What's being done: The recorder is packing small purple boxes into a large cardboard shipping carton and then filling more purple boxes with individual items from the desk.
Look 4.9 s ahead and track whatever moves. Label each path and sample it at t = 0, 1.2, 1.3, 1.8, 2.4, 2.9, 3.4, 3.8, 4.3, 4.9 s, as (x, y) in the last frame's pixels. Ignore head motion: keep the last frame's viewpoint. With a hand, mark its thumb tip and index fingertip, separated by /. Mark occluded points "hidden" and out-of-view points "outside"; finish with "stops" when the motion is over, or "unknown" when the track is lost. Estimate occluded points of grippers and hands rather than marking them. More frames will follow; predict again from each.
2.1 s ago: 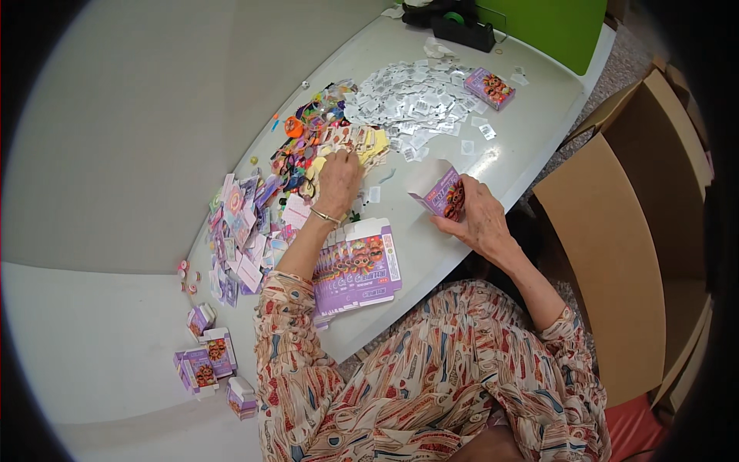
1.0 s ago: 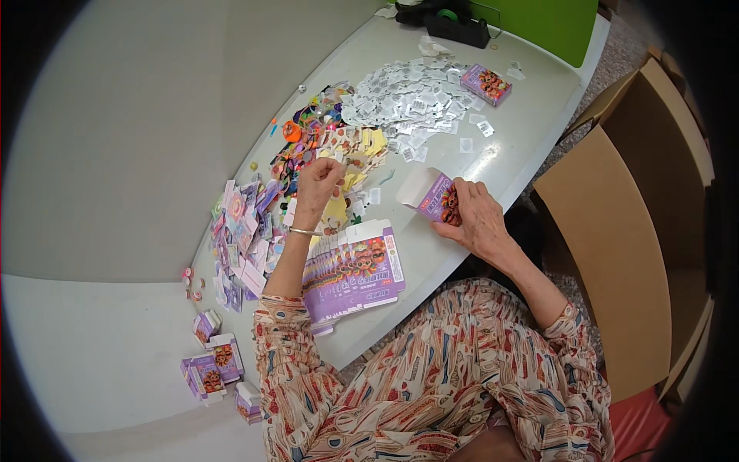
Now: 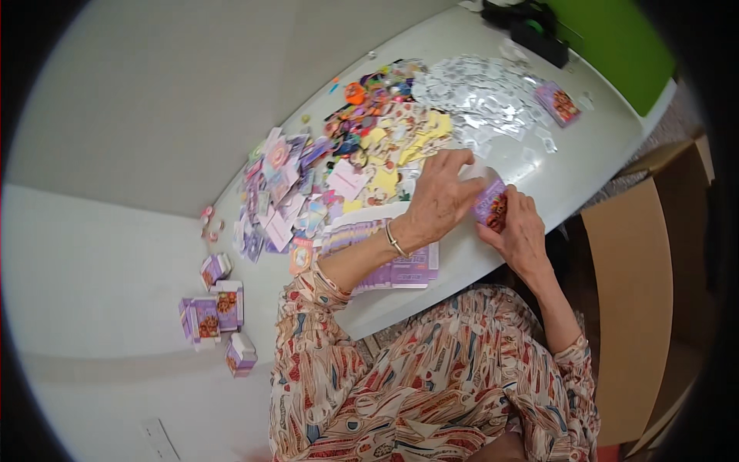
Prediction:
purple printed box: (491, 203) (483, 201) (485, 201) (482, 209) (485, 199) (478, 198) (477, 197) (466, 192) (469, 191) (473, 190)
pink illustrated card: hidden (427, 167) (442, 170) (477, 183) hidden hidden hidden hidden hidden hidden
black cord loop: hidden hidden hidden hidden hidden hidden (350, 142) (404, 145) (469, 167) (477, 150)
coiled black cord loop: hidden hidden hidden hidden hidden (349, 154) (348, 137) (397, 129) (447, 137) (467, 152)
left hand: (471, 188)/(474, 177) (391, 152)/(390, 144) (413, 157)/(412, 149) (471, 189)/(472, 180) (429, 159)/(433, 148) (342, 148)/(340, 144) (342, 133)/(347, 130) (380, 120)/(387, 118) (429, 124)/(436, 121) (455, 140)/(461, 143)
right hand: (484, 229)/(506, 186) (481, 228)/(503, 188) (482, 229)/(505, 189) (476, 236)/(500, 191) (476, 225)/(505, 184) (469, 222)/(497, 183) stops

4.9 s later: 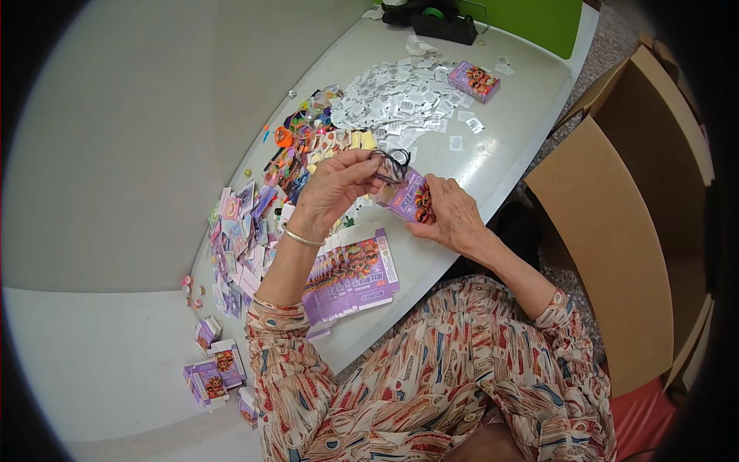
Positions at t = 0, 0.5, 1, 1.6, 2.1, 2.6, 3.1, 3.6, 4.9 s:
purple printed box: (411, 196) (420, 190) (421, 191) (430, 191) (432, 197) (441, 197) (444, 198) (439, 211) (438, 217)
black cord loop: (397, 161) (412, 160) (414, 164) (422, 171) (427, 177) (436, 174) hidden hidden hidden
coiled black cord loop: (387, 166) (347, 153) hidden hidden (350, 187) stops
left hand: (372, 159)/(380, 158) (331, 147)/(338, 138) (398, 181)/(402, 168) (403, 187)/(404, 173) (415, 191)/(414, 177) (430, 205)/(425, 183) (432, 209)/(426, 187) (428, 200)/(428, 185) (422, 216)/(425, 205)
right hand: (412, 227)/(429, 185) (419, 220)/(438, 176) (422, 219)/(438, 176) (426, 217)/(444, 160) (430, 213)/(437, 164) (429, 217)/(444, 164) (435, 221)/(444, 165) (436, 235)/(442, 176) (439, 234)/(440, 181)

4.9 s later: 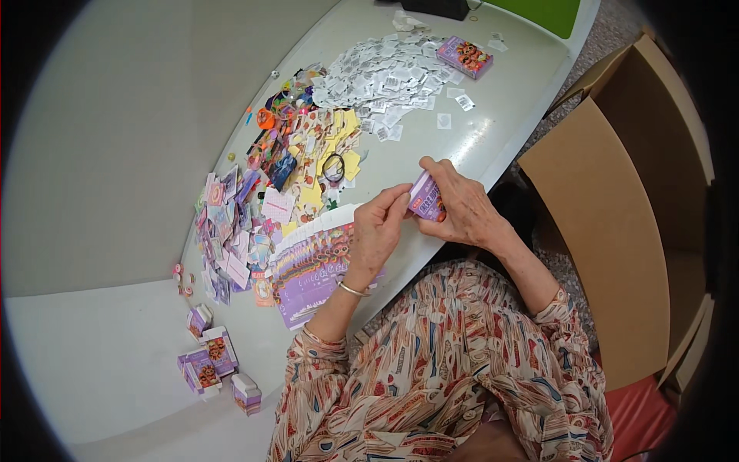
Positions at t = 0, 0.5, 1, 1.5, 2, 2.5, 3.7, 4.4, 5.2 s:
purple printed box: (426, 199) (429, 199) (430, 143) (467, 49) stops
purple printed box: (341, 243) (341, 243) (341, 243) (341, 243) (341, 243) (353, 247) (378, 198) (406, 225) (423, 229)
left hand: (409, 197)/(412, 185) (414, 213)/(413, 189) (413, 191)/(394, 162) (327, 243)/(320, 228) (285, 244)/(275, 229) (318, 253)/(304, 234) (355, 201)/(339, 176) (391, 231)/(386, 185) (401, 226)/(393, 189)
right hand: (427, 216)/(427, 160) (425, 217)/(424, 162) (426, 164)/(444, 106) (459, 57)/(473, 32) (410, 135)/(409, 93) (379, 271)/(358, 202) (366, 223)/(391, 176) (407, 235)/(403, 218) (414, 228)/(407, 217)

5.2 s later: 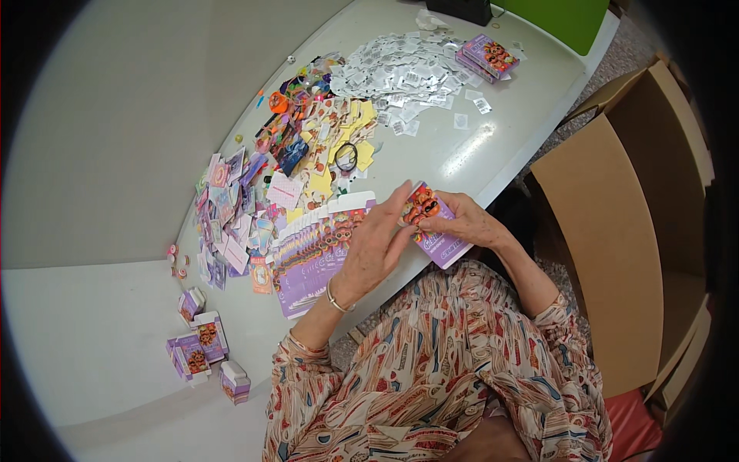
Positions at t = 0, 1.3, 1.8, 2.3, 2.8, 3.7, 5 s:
purple printed box: (434, 226) (438, 243) (442, 209) (463, 167) (438, 172) (446, 175) (457, 170)
coiled black cord loop: (346, 157) (346, 157) (346, 157) (346, 157) (358, 140) hidden hidden
left hand: (411, 222)/(407, 183) (400, 221)/(404, 207) (399, 206)/(401, 189) (354, 170)/(349, 156) (343, 147)/(346, 146) (368, 164)/(358, 150) (406, 131)/(394, 130)
right hand: (423, 225)/(415, 213) (429, 218)/(423, 226) (481, 203)/(445, 162) (453, 202)/(468, 149) (454, 203)/(462, 155) (459, 207)/(471, 162) (468, 206)/(484, 166)

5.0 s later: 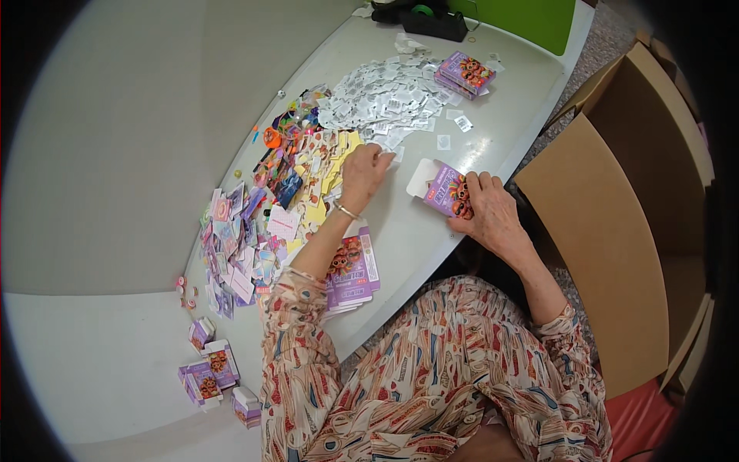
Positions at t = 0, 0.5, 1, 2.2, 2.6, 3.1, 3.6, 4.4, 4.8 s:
purple printed box: (446, 191) (446, 189) (444, 188) (425, 192) (424, 193) (416, 194) (407, 216) (397, 206) (406, 195)
red and blue foil packet: (289, 188) (289, 188) (289, 188) (296, 183) (286, 166) (386, 196) (374, 189) (386, 171) (405, 158)
pale pink card with a stripe: (283, 223) (283, 223) (283, 223) (283, 223) (283, 223) (283, 223) (283, 223) (292, 222) (312, 190)
left hand: (396, 157)/(385, 156) (381, 149)/(377, 146) (390, 158)/(383, 159) (307, 188)/(290, 167) (282, 176)/(280, 176) (388, 196)/(401, 187) (395, 195)/(387, 171) (284, 228)/(270, 215) (287, 198)/(287, 194)
right hand: (460, 224)/(473, 183) (461, 221)/(474, 182) (457, 221)/(470, 182) (436, 220)/(449, 179) (434, 222)/(445, 180) (415, 242)/(409, 178) (413, 265)/(400, 196) (406, 234)/(410, 181) (413, 220)/(424, 172)

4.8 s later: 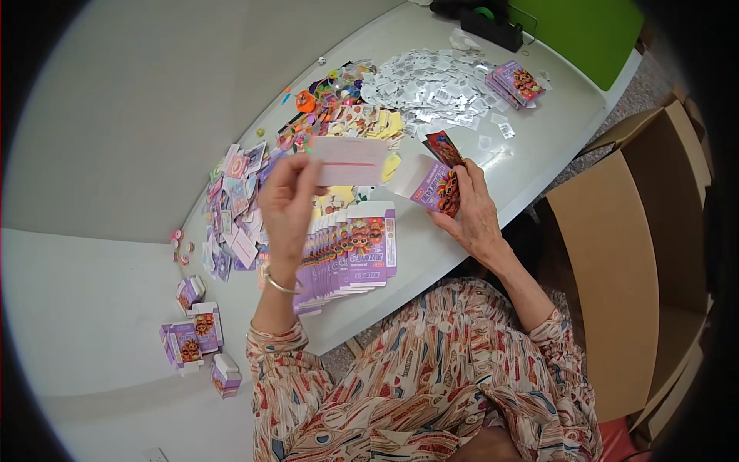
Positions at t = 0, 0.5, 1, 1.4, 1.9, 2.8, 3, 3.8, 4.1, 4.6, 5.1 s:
purple printed box: (434, 187) (427, 198) (416, 211) (437, 189) (440, 193) (479, 213) (485, 220) (465, 210) (456, 218) (456, 216) (449, 224)
red and blue foil packet: (443, 149) (434, 158) (417, 165) (389, 169) (398, 173) (379, 186) (374, 206) (427, 197) (443, 195) (447, 202) (446, 207)
left hand: (315, 166)/(316, 162) (397, 191)/(397, 187) (401, 156)/(406, 141) (357, 162)/(363, 147) (368, 178)/(371, 171) (329, 196)/(341, 183) (343, 202)/(341, 194) (402, 216)/(411, 196) (427, 211)/(440, 195) (436, 206)/(441, 200) (438, 205)/(442, 199)
right hand: (436, 213)/(456, 167) (432, 224)/(450, 174) (430, 242)/(440, 184) (437, 219)/(458, 171) (438, 220)/(461, 173) (468, 236)/(480, 177) (465, 243)/(481, 179) (459, 232)/(479, 188) (453, 239)/(472, 193) (450, 238)/(472, 188) (445, 242)/(463, 197)

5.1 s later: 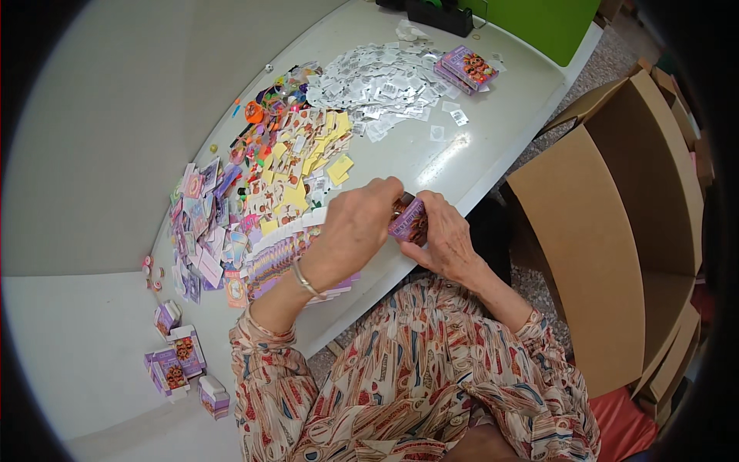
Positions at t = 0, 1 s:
purple printed box: (410, 221) (423, 205)
red and blue foil packet: (401, 206) (368, 187)
left hand: (394, 203)/(398, 197) (341, 179)/(344, 171)
right hand: (408, 238)/(421, 192) (420, 227)/(439, 180)

